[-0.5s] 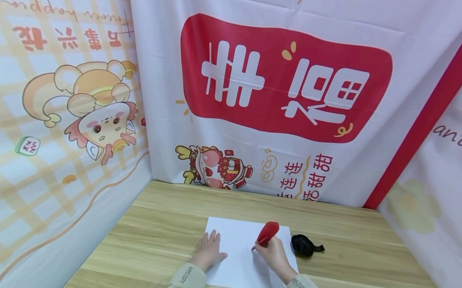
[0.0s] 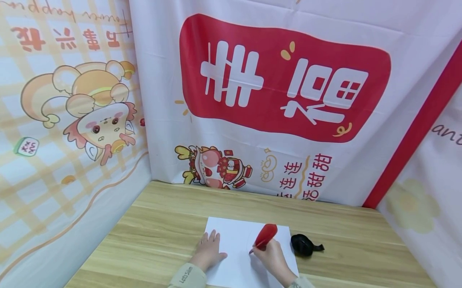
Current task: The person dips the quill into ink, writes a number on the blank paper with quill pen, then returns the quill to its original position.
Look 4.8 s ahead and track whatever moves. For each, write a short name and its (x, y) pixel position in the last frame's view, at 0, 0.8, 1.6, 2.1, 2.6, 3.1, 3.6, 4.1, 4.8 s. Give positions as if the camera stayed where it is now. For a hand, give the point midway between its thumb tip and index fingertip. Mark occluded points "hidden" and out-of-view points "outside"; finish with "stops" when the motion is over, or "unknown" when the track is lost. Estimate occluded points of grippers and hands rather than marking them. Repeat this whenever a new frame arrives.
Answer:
red feather quill pen: (263, 238) (264, 239) (284, 223) (296, 217) (310, 213) (323, 212) (330, 213) (336, 218) (340, 223)
right hand: (250, 246) (250, 250) (266, 231) (276, 223) (289, 218) (301, 217) (309, 218) (315, 223) (320, 228)

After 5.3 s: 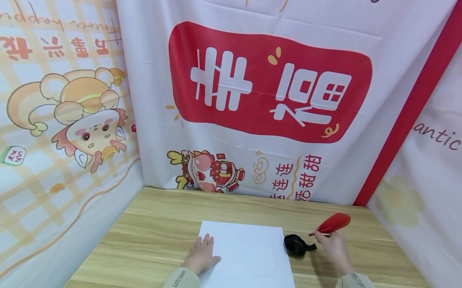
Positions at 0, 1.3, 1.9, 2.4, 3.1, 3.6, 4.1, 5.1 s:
red feather quill pen: (331, 225) (326, 234) (329, 244) (322, 255) (317, 264) (317, 268) (316, 270) (316, 271)
right hand: (313, 231) (308, 236) (310, 239) (311, 236) (306, 250) (308, 258) stops

